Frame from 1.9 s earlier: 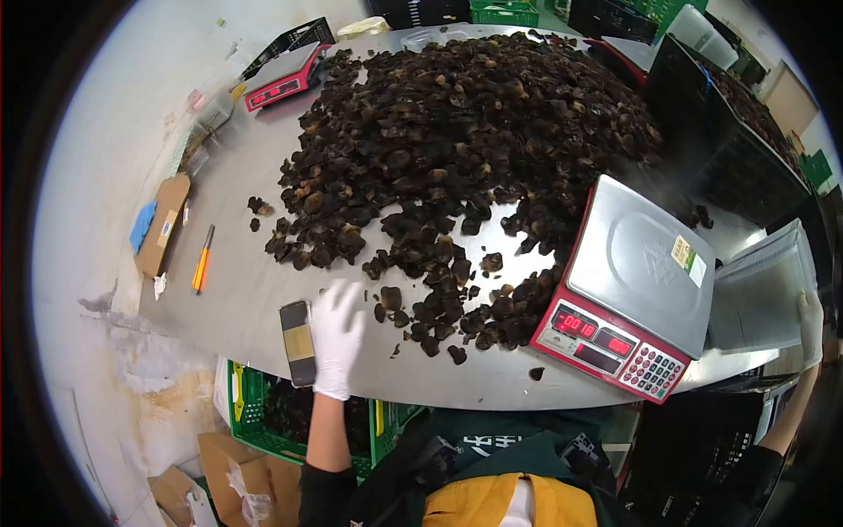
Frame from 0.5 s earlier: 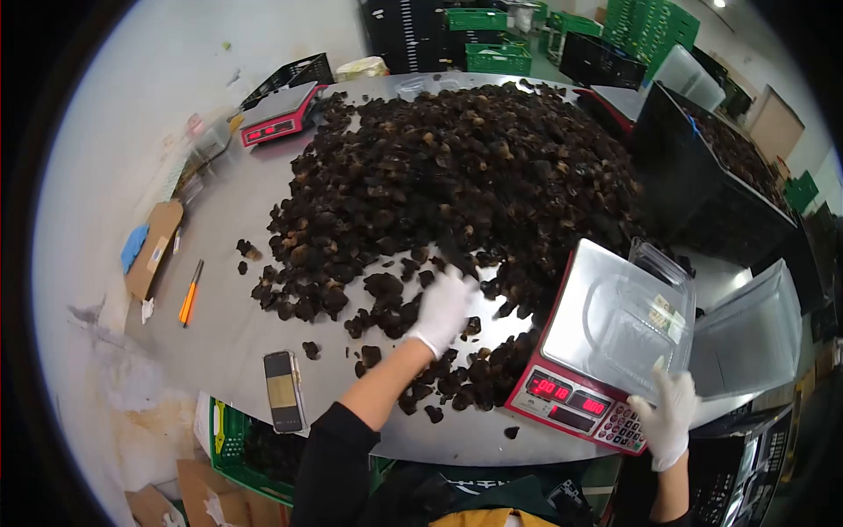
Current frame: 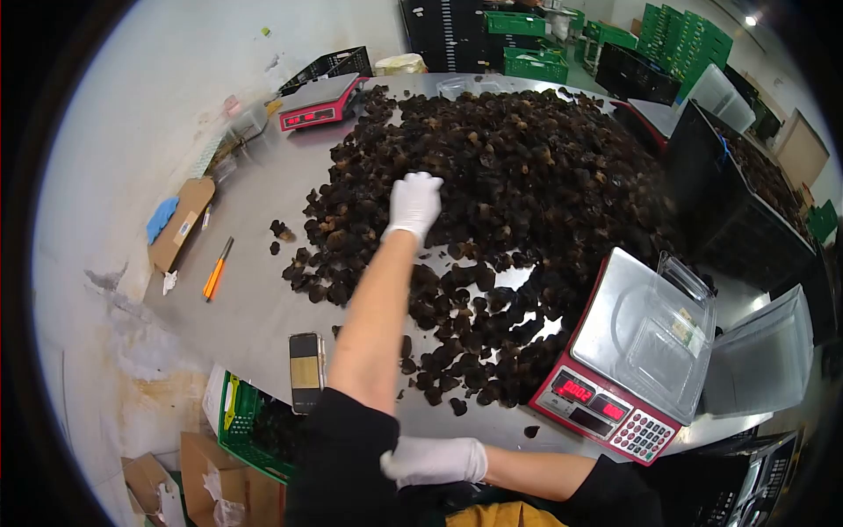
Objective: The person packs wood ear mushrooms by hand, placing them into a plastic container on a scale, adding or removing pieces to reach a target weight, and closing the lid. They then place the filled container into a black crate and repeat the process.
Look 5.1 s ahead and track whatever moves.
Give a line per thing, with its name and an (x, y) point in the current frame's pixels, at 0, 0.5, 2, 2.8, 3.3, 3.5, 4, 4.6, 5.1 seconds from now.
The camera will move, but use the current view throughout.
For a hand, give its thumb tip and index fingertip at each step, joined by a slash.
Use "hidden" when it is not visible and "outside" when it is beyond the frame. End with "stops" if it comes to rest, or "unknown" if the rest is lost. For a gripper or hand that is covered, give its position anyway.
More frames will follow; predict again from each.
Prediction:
large brown wood ear mushroom piece: hidden hidden hidden hidden hidden hidden hidden (435, 287) (395, 311)
left hand: (438, 190)/(441, 187) (454, 282)/(466, 278) (259, 424)/(250, 398) (274, 392)/(272, 373) (467, 288)/(456, 283) (424, 276)/(427, 269) (444, 305)/(450, 301) (431, 295)/(428, 281) (376, 355)/(380, 333)
right hand: (370, 455)/(356, 463) (431, 446)/(418, 435) (543, 440)/(531, 449) (562, 434)/(547, 438) (588, 429)/(570, 428) (616, 424)/(596, 427) (630, 412)/(612, 435) (643, 410)/(620, 417) (718, 376)/(720, 373)

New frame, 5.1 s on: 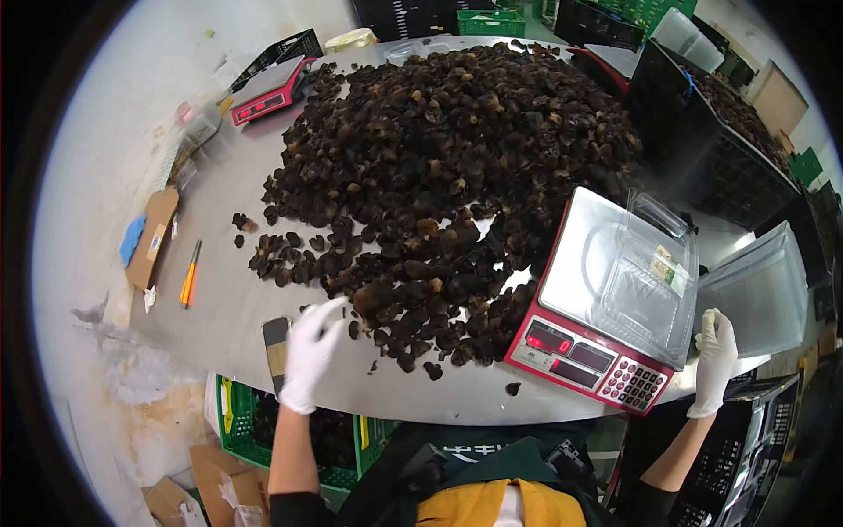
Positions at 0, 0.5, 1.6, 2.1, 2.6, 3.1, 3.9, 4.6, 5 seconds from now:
clear plastic clamshell container: (645, 281) (631, 280) (601, 268) stops
large brown wood ear mushroom piece: (357, 282) (318, 313) stops
bunch of wood ear mushrooms: hidden hidden (601, 296) (601, 296) (601, 296) (601, 296) (624, 301) (616, 299) (605, 296)
left hand: (338, 328)/(339, 306) (409, 334)/(405, 291) (527, 250)/(531, 229) (336, 277)/(340, 271) (356, 333)/(340, 284) (389, 303)/(390, 292) (613, 330)/(643, 286) (617, 331)/(636, 290) (538, 264)/(544, 245)
right hand: (707, 317)/(710, 314) (671, 317)/(666, 316) (657, 306)/(648, 308) (683, 310)/(672, 304) (451, 343)/(454, 313) (421, 324)/(419, 319) (653, 328)/(675, 305) (645, 321)/(653, 307) (671, 323)/(666, 316)

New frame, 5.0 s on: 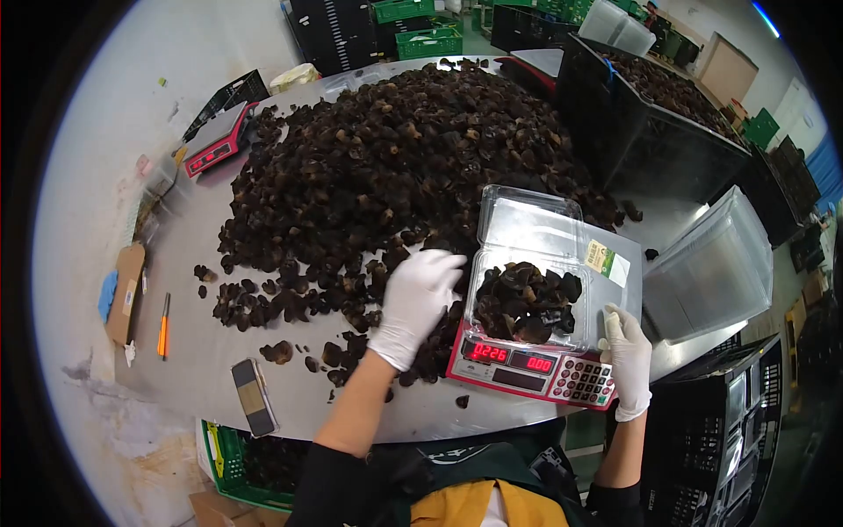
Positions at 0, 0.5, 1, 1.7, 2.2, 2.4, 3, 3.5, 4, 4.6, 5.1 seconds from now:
clear plastic clamshell container: (528, 270) (528, 270) (528, 270) (528, 270) (528, 270) (528, 270) (528, 270) (528, 270) (529, 271) (519, 304) (719, 374)
bunch of wood ear mushrooms: (526, 302) (526, 302) (526, 302) (526, 302) (526, 302) (526, 302) (526, 302) (526, 302) (529, 299) (528, 301) (732, 381)
left hand: (455, 281)/(458, 262) (404, 295)/(409, 282) (528, 303)/(561, 285) (398, 326)/(409, 318) (514, 290)/(536, 273) (469, 256)/(484, 244) (398, 294)/(402, 279) (488, 259)/(499, 241) (499, 225)/(491, 199) (477, 344)/(465, 290) (534, 354)/(534, 316)
right hand: (608, 316)/(605, 309) (614, 328)/(610, 318) (605, 336)/(604, 324) (606, 334)/(606, 320) (600, 335)/(605, 320) (609, 335)/(611, 323) (613, 336)/(610, 329) (594, 329)/(595, 322) (588, 321)/(574, 332) (589, 339)/(577, 322) (746, 433)/(746, 416)

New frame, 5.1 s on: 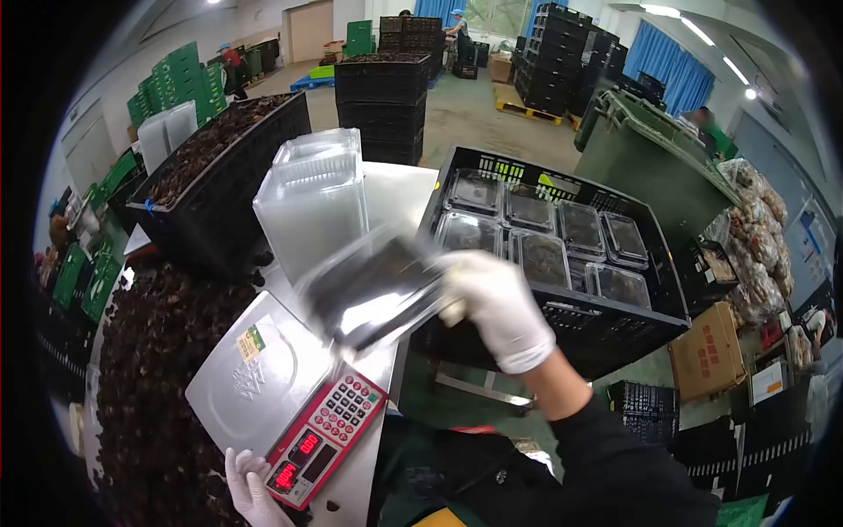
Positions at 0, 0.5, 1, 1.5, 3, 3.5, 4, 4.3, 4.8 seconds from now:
clear plastic clamshell container: (373, 290) (657, 239) (596, 250) (568, 227) hidden (652, 298) (633, 281) (596, 262) hidden
bunch of wood ear mushrooms: (373, 287) (657, 243) (596, 253) (568, 231) hidden (652, 299) (630, 283) hidden hidden
left hand: (255, 472)/(237, 451) (237, 484)/(227, 475) (241, 481)/(232, 469) (253, 481)/(244, 469) unknown
right hand: (450, 280)/(434, 271) (673, 249)/(680, 245) (632, 258)/(639, 268) (608, 265)/(620, 282) unknown

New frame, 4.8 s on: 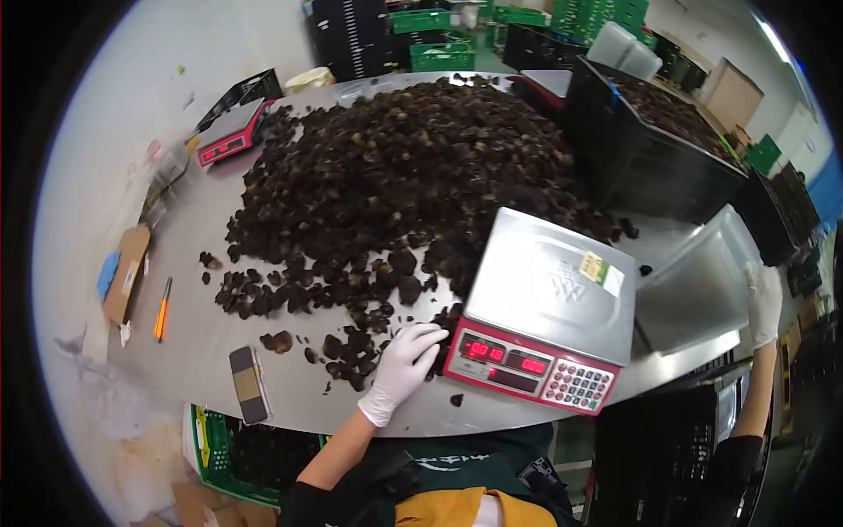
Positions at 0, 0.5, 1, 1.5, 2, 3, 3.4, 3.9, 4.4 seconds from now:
clear plastic clamshell container: hidden hidden hidden (613, 235) (569, 279) (556, 277) (556, 277) (556, 277) (546, 275)
bunch of wood ear mushrooms: hidden hidden hidden hidden hidden hidden (344, 306) (321, 303) (542, 293)
left hand: (433, 346)/(442, 334) (467, 262)/(473, 241) (294, 331)/(286, 307) (258, 383)/(234, 359) (381, 299)/(387, 283) (382, 328)/(387, 301) (363, 320)/(363, 297) (328, 300)/(325, 288) (544, 317)/(554, 293)
right hand: (753, 267)/(761, 271) (744, 291)/(744, 293) (759, 275)/(754, 274) (614, 330)/(615, 323) (617, 328)/(617, 329) (443, 313)/(443, 313) (431, 316)/(430, 314) (584, 286)/(607, 265) (587, 316)/(582, 316)

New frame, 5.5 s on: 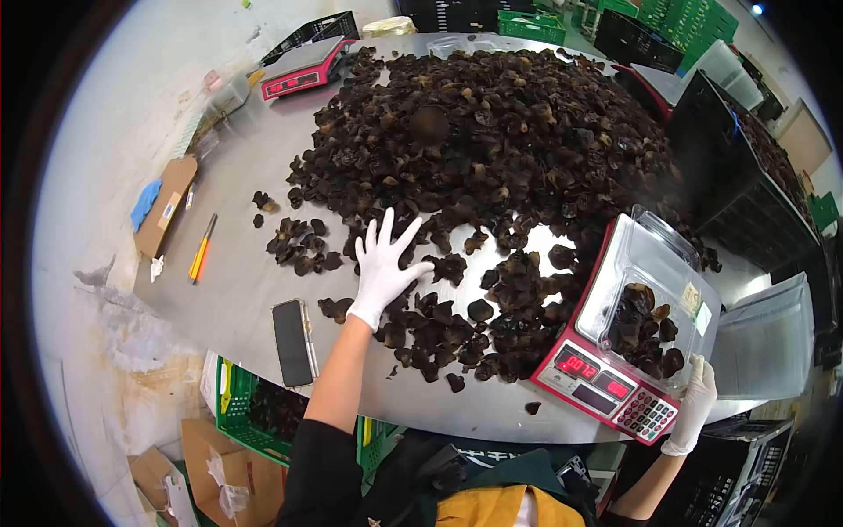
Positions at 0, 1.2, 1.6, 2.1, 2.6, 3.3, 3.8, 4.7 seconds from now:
clear plastic clamshell container: (651, 306) (652, 305) (652, 305) (652, 305) (652, 305) (652, 305) (662, 312) (687, 315)
bunch of wood ear mushrooms: (645, 329) (645, 329) (645, 329) (645, 329) (645, 329) (676, 343) (678, 349) (678, 338)
left hand: (430, 267)/(418, 221) (522, 314)/(525, 270) (405, 303)/(406, 294) (398, 292)/(400, 268) (416, 287)/(425, 261) (665, 358)/(701, 335) (677, 350)/(696, 327) (631, 295)/(649, 284)
right hand: (699, 360)/(688, 358) (699, 358)/(688, 356) (568, 348)/(570, 324) (452, 274)/(454, 268) (430, 272)/(429, 268) (703, 357)/(711, 331) (705, 351)/(714, 332) (708, 378)/(703, 370)

